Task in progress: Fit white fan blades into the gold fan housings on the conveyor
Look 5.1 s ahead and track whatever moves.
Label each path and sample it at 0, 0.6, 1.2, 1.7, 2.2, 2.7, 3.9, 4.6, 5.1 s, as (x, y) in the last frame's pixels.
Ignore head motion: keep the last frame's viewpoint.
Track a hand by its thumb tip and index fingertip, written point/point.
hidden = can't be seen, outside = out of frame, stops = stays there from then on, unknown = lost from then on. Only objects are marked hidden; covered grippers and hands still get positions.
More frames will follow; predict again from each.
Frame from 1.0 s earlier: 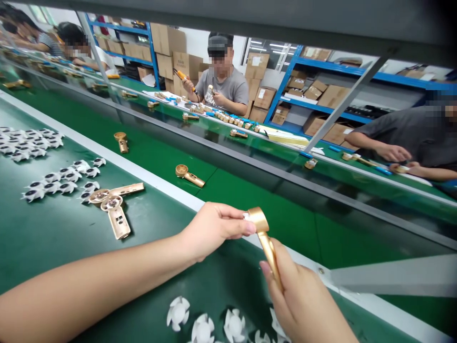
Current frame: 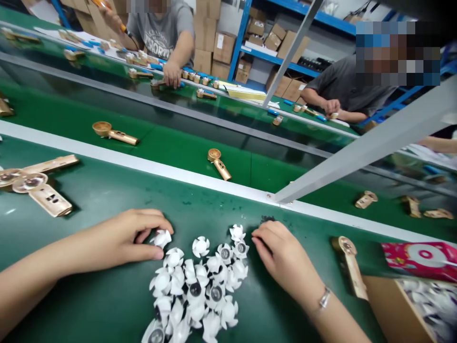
gold fan housing: hidden (289, 190) (289, 190) (289, 190) (289, 190) (244, 167) (208, 195) (232, 180) (153, 152)
white fan blade: (151, 242) (158, 229) (157, 212) (218, 213) (220, 198) (206, 164) (214, 192) hidden hidden
white fan blade: (201, 247) (201, 247) (201, 247) (201, 247) (201, 247) (201, 247) (201, 247) (201, 247) (204, 222)
right hand: (259, 236)/(253, 238) (266, 296)/(261, 308) (237, 325)/outside (244, 227)/(233, 239) (235, 224)/(220, 207) (247, 163)/(252, 158) (217, 213)/(228, 178) (242, 166)/(249, 167) (266, 251)/(260, 250)

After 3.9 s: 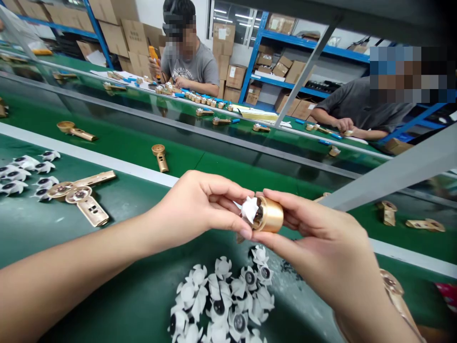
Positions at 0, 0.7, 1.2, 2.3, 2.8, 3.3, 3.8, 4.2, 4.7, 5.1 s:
gold fan housing: (268, 215) (258, 198) (187, 171) stops
gold fan housing: (422, 236) (422, 236) (422, 236) (422, 236) (422, 236) (253, 186) (247, 202) (242, 203) (255, 198) (255, 196)
white fan blade: (224, 267) (224, 267) (226, 239) (260, 225) (246, 205) (228, 177) (242, 193) (243, 197) hidden hidden
left hand: (257, 233)/(259, 200) (237, 266)/(226, 248) (239, 249)/(226, 230) (263, 233)/(264, 215) (250, 209)/(248, 198) (231, 183)/(230, 172) (241, 203)/(246, 184) (244, 205)/(247, 188) (243, 218)/(243, 194) (246, 259)/(264, 265)
right hand: (253, 232)/(263, 197) (263, 183)/(270, 185) (296, 279)/(287, 276) (271, 226)/(267, 231) (261, 221)/(251, 206) (253, 189)/(258, 174) (248, 212)/(255, 185) (246, 212)/(252, 187) (253, 182)/(261, 191) (299, 245)/(294, 242)

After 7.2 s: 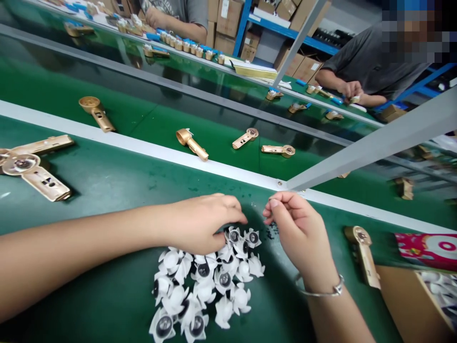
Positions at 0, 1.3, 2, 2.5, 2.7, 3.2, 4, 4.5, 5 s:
gold fan housing: (245, 139) (245, 139) (200, 122) (248, 162) (250, 166) (240, 173) (246, 159) stops
white fan blade: hidden (243, 211) (206, 138) (230, 157) (231, 160) (229, 163) hidden hidden hidden
white fan blade: hidden hidden (222, 216) (222, 216) (222, 216) (222, 216) (225, 209) (236, 205) (237, 206)
left hand: (226, 233)/(250, 223) (249, 227)/(246, 207) (211, 146)/(217, 135) (229, 176)/(240, 141) (230, 180)/(243, 147) (236, 175)/(247, 162) (224, 220)/(233, 202) (241, 222)/(247, 198) (248, 235)/(248, 209)
right hand: (272, 200)/(270, 206) (254, 226)/(247, 218) (205, 125)/(207, 112) (251, 179)/(254, 143) (252, 182)/(256, 146) (243, 183)/(242, 151) (274, 235)/(266, 234) (267, 211)/(264, 217) (249, 207)/(245, 213)

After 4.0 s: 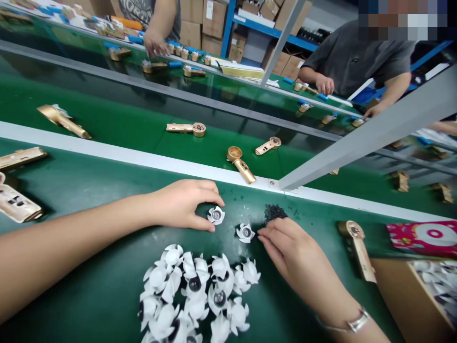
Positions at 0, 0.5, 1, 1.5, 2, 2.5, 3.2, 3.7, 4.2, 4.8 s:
gold fan housing: (186, 128) (186, 128) (186, 128) (186, 128) (207, 130) (234, 168) (235, 171) (242, 169) (239, 172) (237, 176)
white fan blade: (216, 215) (224, 212) (223, 216) (206, 188) (202, 180) (194, 163) (196, 166) (197, 164) (196, 166) (197, 168)
left hand: (214, 229)/(224, 208) (228, 232)/(235, 204) (233, 249)/(234, 218) (210, 203)/(215, 184) (203, 167)/(210, 161) (204, 196)/(196, 161) (203, 190)/(201, 161) (202, 187)/(201, 156) (202, 190)/(201, 157) (204, 194)/(204, 164)
right hand: (266, 240)/(259, 238) (256, 217)/(253, 224) (236, 216)/(231, 223) (158, 121)/(159, 105) (191, 134)/(201, 97) (217, 188)/(224, 140) (222, 192)/(220, 142) (227, 193)/(226, 140) unknown

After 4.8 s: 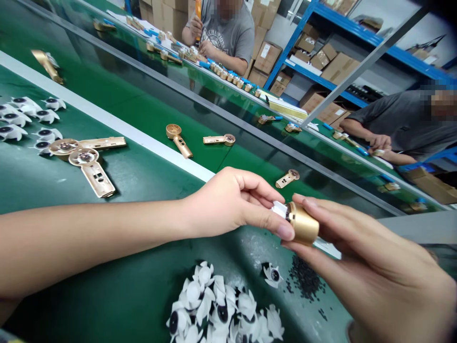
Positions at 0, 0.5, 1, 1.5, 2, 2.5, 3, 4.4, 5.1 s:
gold fan housing: (302, 224) (302, 225) (337, 234) (300, 220) (296, 210) (290, 221) (265, 170) (194, 134) (194, 134)
gold fan housing: (219, 140) (219, 140) (219, 140) (219, 140) (214, 119) (246, 148) outside hidden hidden
gold fan housing: (288, 178) (288, 178) (288, 178) (288, 178) (288, 178) (269, 162) outside hidden hidden
white fan blade: (280, 210) (285, 213) (319, 220) (289, 206) (295, 193) (287, 202) hidden hidden hidden
white fan blade: (273, 274) (273, 274) (273, 274) (273, 274) (273, 274) (273, 274) (273, 274) (267, 242) (281, 248)
left hand: (296, 242)/(285, 208) (302, 249)/(294, 205) (324, 253)/(330, 205) (282, 208)/(279, 174) (222, 131)/(221, 125) (240, 170)/(238, 162) (54, 186)/(35, 178) (276, 250)/(279, 244) (289, 271)/(289, 247)
right hand: (294, 239)/(303, 207) (291, 239)/(307, 204) (317, 250)/(360, 214) (301, 223)/(309, 192) (307, 193)/(303, 187) (295, 194)/(295, 193) (275, 169)/(282, 164) (293, 251)/(290, 248) (297, 257)/(292, 258)

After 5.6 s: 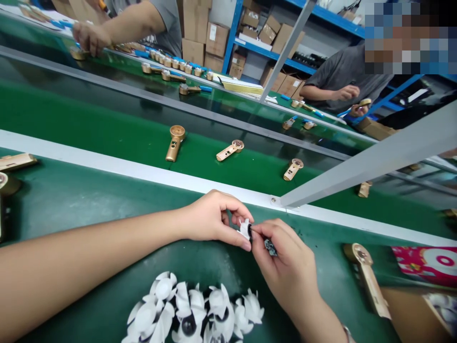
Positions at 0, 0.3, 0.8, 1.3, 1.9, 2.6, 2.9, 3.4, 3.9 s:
gold fan housing: (230, 151) (230, 151) (212, 149) (274, 197) (271, 217) (256, 201) (262, 165) (247, 170) (247, 170)
white fan blade: (245, 229) (246, 220) (229, 183) (242, 189) (250, 208) (245, 195) hidden hidden hidden
white fan blade: hidden hidden hidden hidden hidden hidden hidden (190, 236) (184, 227)
left hand: (248, 253)/(252, 227) (251, 242)/(251, 219) (235, 187)/(236, 181) (254, 210)/(246, 177) (266, 239)/(248, 206) (256, 222)/(242, 173) (197, 323)/(216, 276) (192, 250)/(197, 242) (189, 244)/(198, 219)
right hand: (257, 235)/(253, 237) (258, 249)/(247, 233) (213, 131)/(220, 131) (259, 202)/(255, 199) (257, 226)/(252, 220) (254, 211)/(256, 185) (253, 169)/(261, 160) (264, 270)/(257, 267) (235, 255)/(233, 265)

